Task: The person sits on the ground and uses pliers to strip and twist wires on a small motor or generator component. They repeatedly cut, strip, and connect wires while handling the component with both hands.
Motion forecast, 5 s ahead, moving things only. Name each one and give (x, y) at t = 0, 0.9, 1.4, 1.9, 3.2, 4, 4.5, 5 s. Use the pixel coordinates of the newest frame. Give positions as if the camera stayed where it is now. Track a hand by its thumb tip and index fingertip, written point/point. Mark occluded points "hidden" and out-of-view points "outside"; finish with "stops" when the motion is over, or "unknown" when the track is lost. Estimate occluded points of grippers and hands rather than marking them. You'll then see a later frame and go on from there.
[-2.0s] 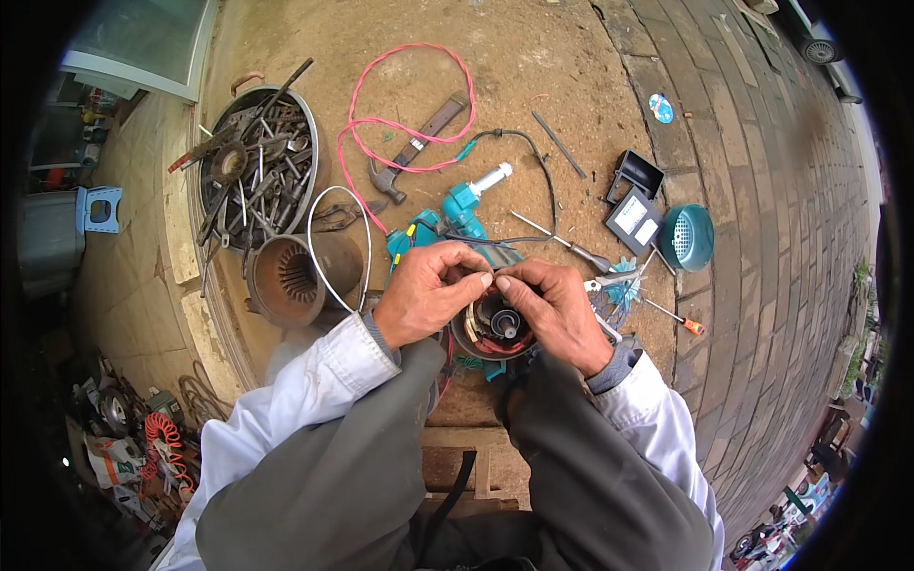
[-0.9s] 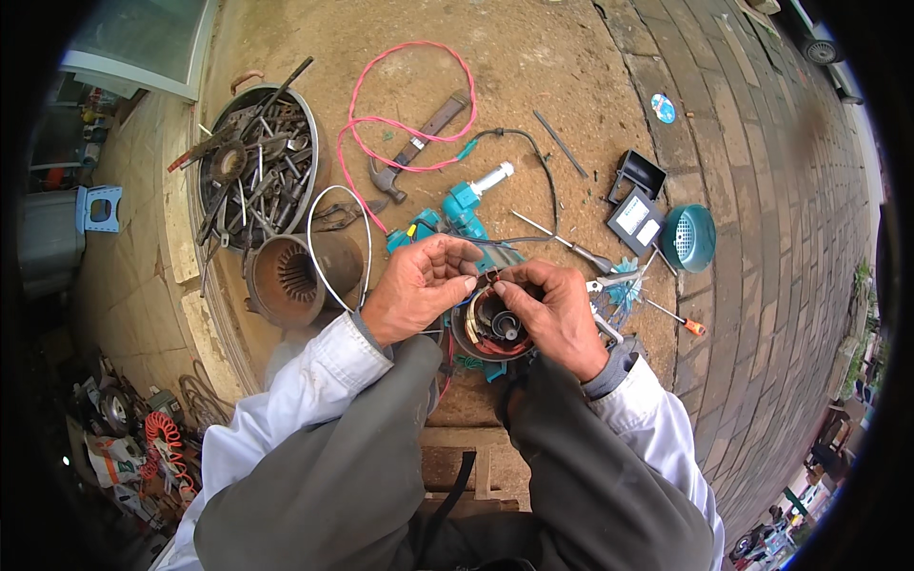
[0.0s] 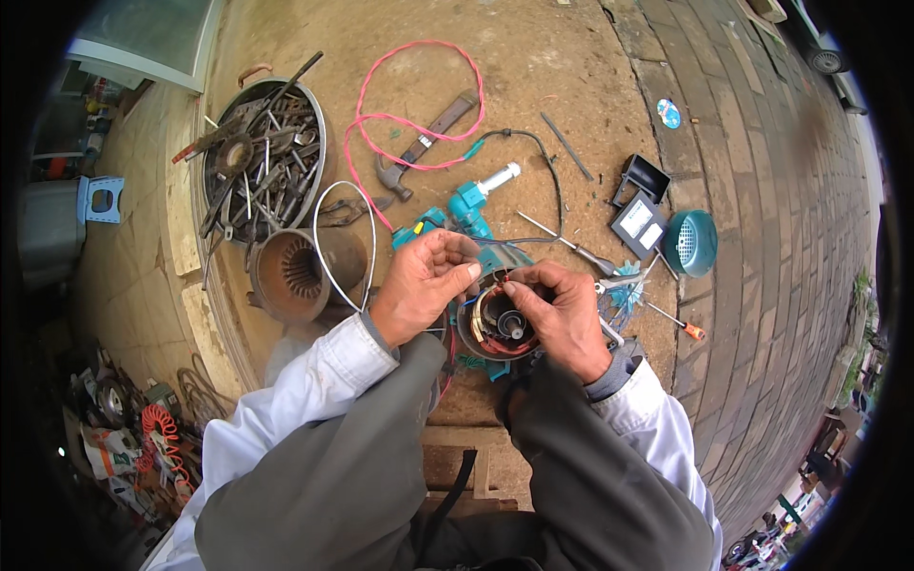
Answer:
silver wire-stripping pliers: (601, 291) (601, 291) (601, 291) (601, 291) (634, 302) (612, 306) (637, 278) (571, 253)
thin bluish wire sleeve: (443, 285) (431, 328) hidden hidden hidden hidden hidden (450, 274)
left hand: (476, 269)/(475, 251) (461, 267)/(476, 259) (485, 287)/(489, 279) (487, 286)/(488, 278) (485, 283)/(484, 275) (485, 287)/(487, 277) (481, 282)/(481, 274) (478, 289)/(480, 272)
right hand: (512, 289)/(511, 283) (532, 286)/(533, 281) (577, 267)/(577, 260) (592, 339)/(607, 324) (631, 309)/(629, 320) (588, 322)/(578, 296) (640, 299)/(647, 286) (620, 276)/(626, 249)

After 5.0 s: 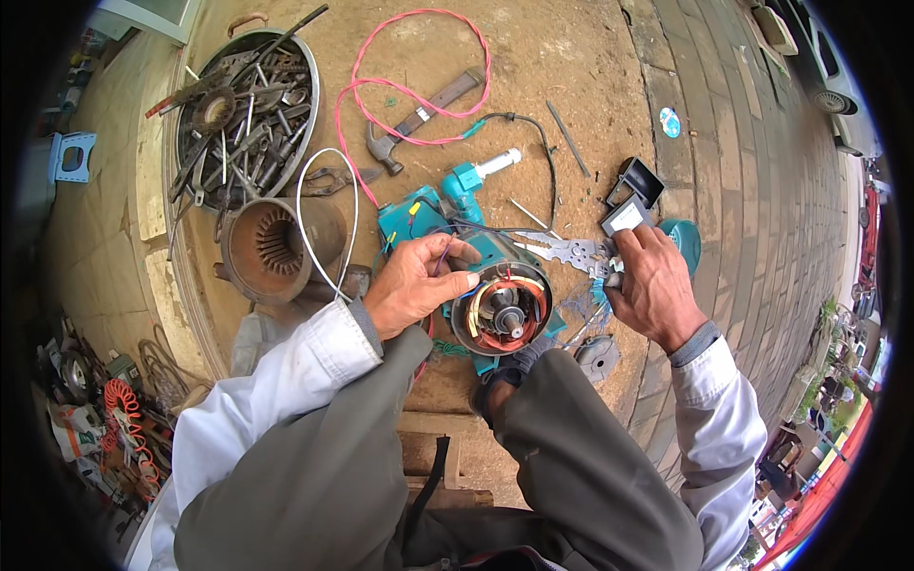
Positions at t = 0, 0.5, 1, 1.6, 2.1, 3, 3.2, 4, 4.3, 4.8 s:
silver wire-stripping pliers: (586, 257) (557, 269) (553, 272) (553, 272) (556, 273) (557, 272) (557, 273) (556, 285) (549, 295) (548, 291)
right hand: (617, 281)/(627, 255) (600, 282)/(600, 255) (600, 278)/(597, 254) (602, 274)/(601, 258) (602, 273)/(603, 258) (603, 272)/(604, 257) (604, 273)/(605, 257) (591, 295)/(597, 280) (575, 317)/(587, 299) (572, 305)/(586, 287)

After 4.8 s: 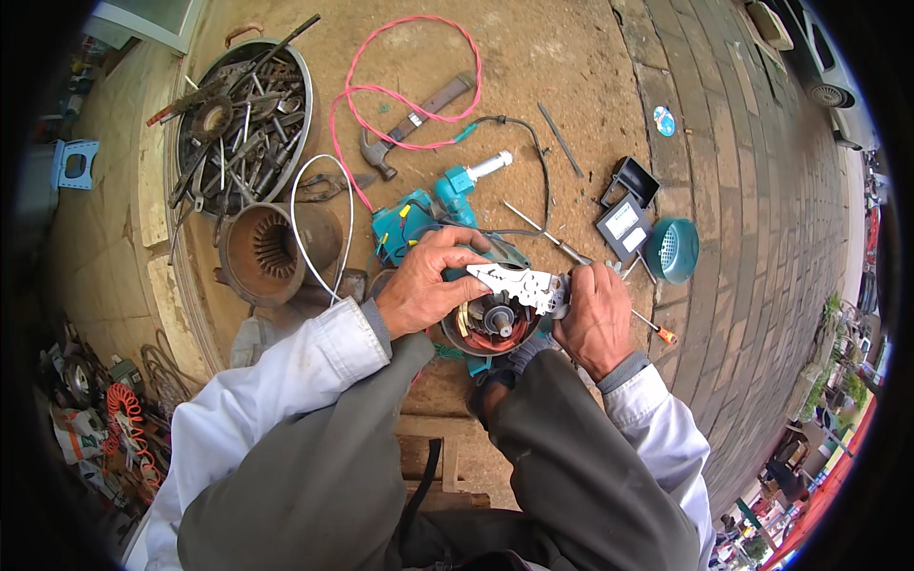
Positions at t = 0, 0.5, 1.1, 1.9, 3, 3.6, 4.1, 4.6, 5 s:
silver wire-stripping pliers: (538, 290) (532, 293) (533, 296) (538, 291) (531, 299) (541, 291) (546, 306) (558, 282) (589, 276)
left hand: (485, 290)/(494, 268) (488, 288)/(492, 272) (485, 298)/(488, 277) (488, 285)/(481, 275) (489, 272)/(485, 280) (490, 271)/(494, 285) (493, 270)/(497, 288) (493, 276)/(500, 289) (497, 274)/(510, 276)
right hand: (565, 305)/(578, 286) (552, 317)/(566, 299) (554, 327)/(570, 310) (567, 323)/(578, 305) (546, 340)/(575, 324) (566, 320)/(584, 304) (543, 337)/(554, 337) (573, 295)/(574, 314) (583, 302)/(605, 292)

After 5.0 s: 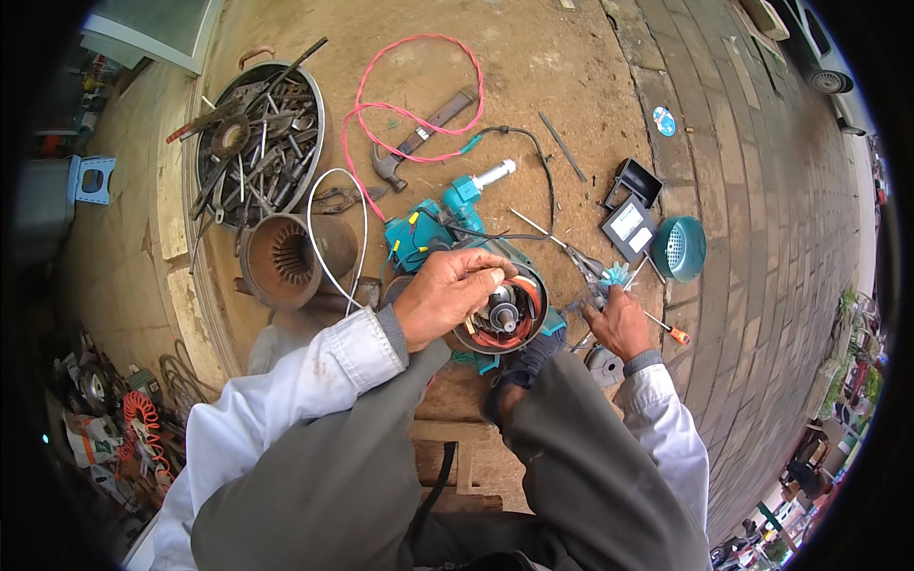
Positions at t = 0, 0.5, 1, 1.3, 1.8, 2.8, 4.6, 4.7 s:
silver wire-stripping pliers: (596, 277) (565, 298) (574, 301) (578, 296) (575, 297) (595, 291) (531, 311) (531, 311)
left hand: (500, 273)/(513, 275) (420, 226)/(431, 226) (459, 284)/(460, 274) (465, 273)/(463, 270) (458, 293)/(457, 282) (461, 293)/(464, 283) (478, 289)/(476, 283) (478, 290)/(476, 283)
right hand: (590, 302)/(612, 292) (574, 279)/(578, 266) (573, 326)/(592, 289) (583, 337)/(594, 303) (593, 324)/(616, 291) (600, 323)/(616, 282) (563, 358)/(573, 297) (564, 357)/(573, 297)

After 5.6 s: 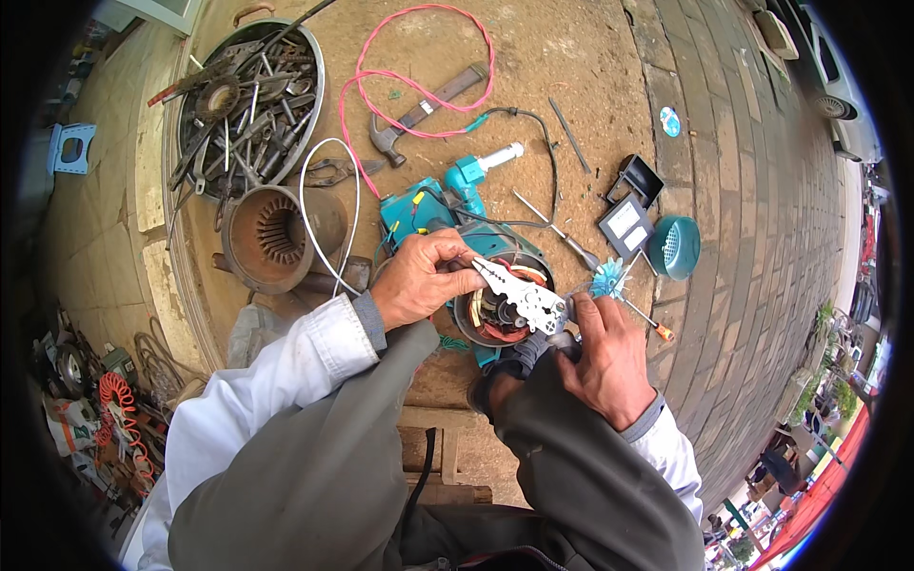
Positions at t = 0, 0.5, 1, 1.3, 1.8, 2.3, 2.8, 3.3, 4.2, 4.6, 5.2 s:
silver wire-stripping pliers: (537, 305) (538, 305) (544, 308) (541, 311) (552, 314) (550, 306) (545, 303) (536, 315) (526, 311) stops
left hand: (484, 281)/(479, 273) (486, 283)/(483, 272) (484, 282)/(487, 268) (488, 278)/(492, 266) (489, 287)/(491, 269) (488, 289)/(503, 268) (502, 285)/(494, 271) (502, 294)/(493, 270) stops
right hand: (566, 355)/(577, 299) (566, 356)/(577, 301) (565, 350)/(579, 296) (557, 346)/(559, 305) (567, 340)/(567, 298) (583, 315)/(582, 270) (570, 325)/(568, 292) (554, 335)/(563, 296) (564, 336)/(577, 304) (549, 343)/(559, 311) (547, 337)/(562, 310)

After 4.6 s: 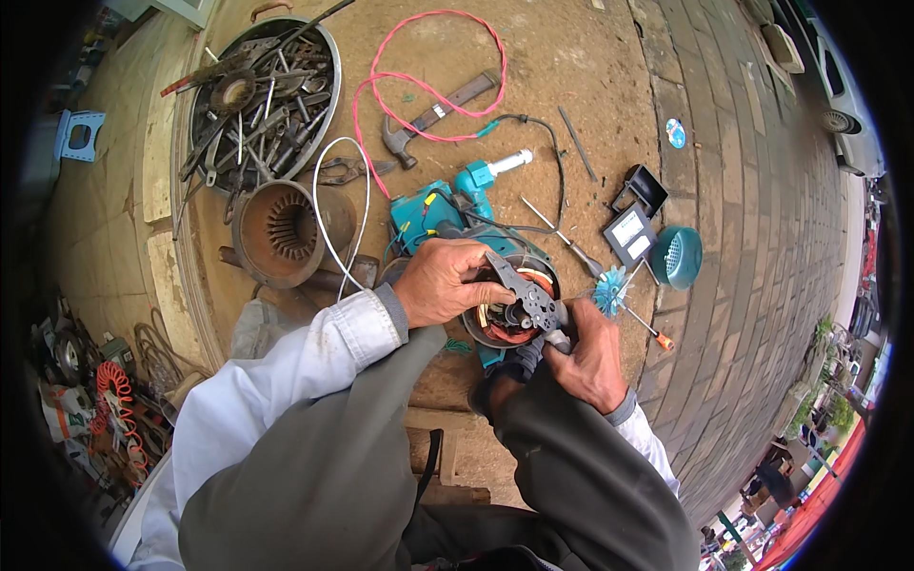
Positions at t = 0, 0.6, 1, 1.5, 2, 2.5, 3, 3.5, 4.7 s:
silver wire-stripping pliers: (536, 303) (538, 303) (537, 304) (629, 290) (600, 305) (593, 282) stops
thin bluish wire sleeve: hidden hidden hidden hidden hidden (424, 259) (439, 258) (439, 257) (397, 300)
red motor lead wire: hidden hidden hidden (506, 265) (506, 266) (506, 266) (506, 266) (506, 269) (480, 267)
left hand: (508, 297)/(498, 276) (506, 295)/(496, 275) (513, 297)/(499, 276) (497, 304)/(488, 265) (466, 273)/(465, 268) (425, 238)/(449, 248) (464, 289)/(464, 266) (466, 268)/(463, 268) (410, 248)/(407, 249)
right hand: (552, 346)/(563, 315) (550, 341)/(566, 314) (552, 336)/(569, 311) (609, 302)/(619, 298) (586, 329)/(608, 322) (603, 296)/(624, 281) (556, 298)/(565, 287) (533, 297)/(543, 279) (611, 306)/(618, 314)

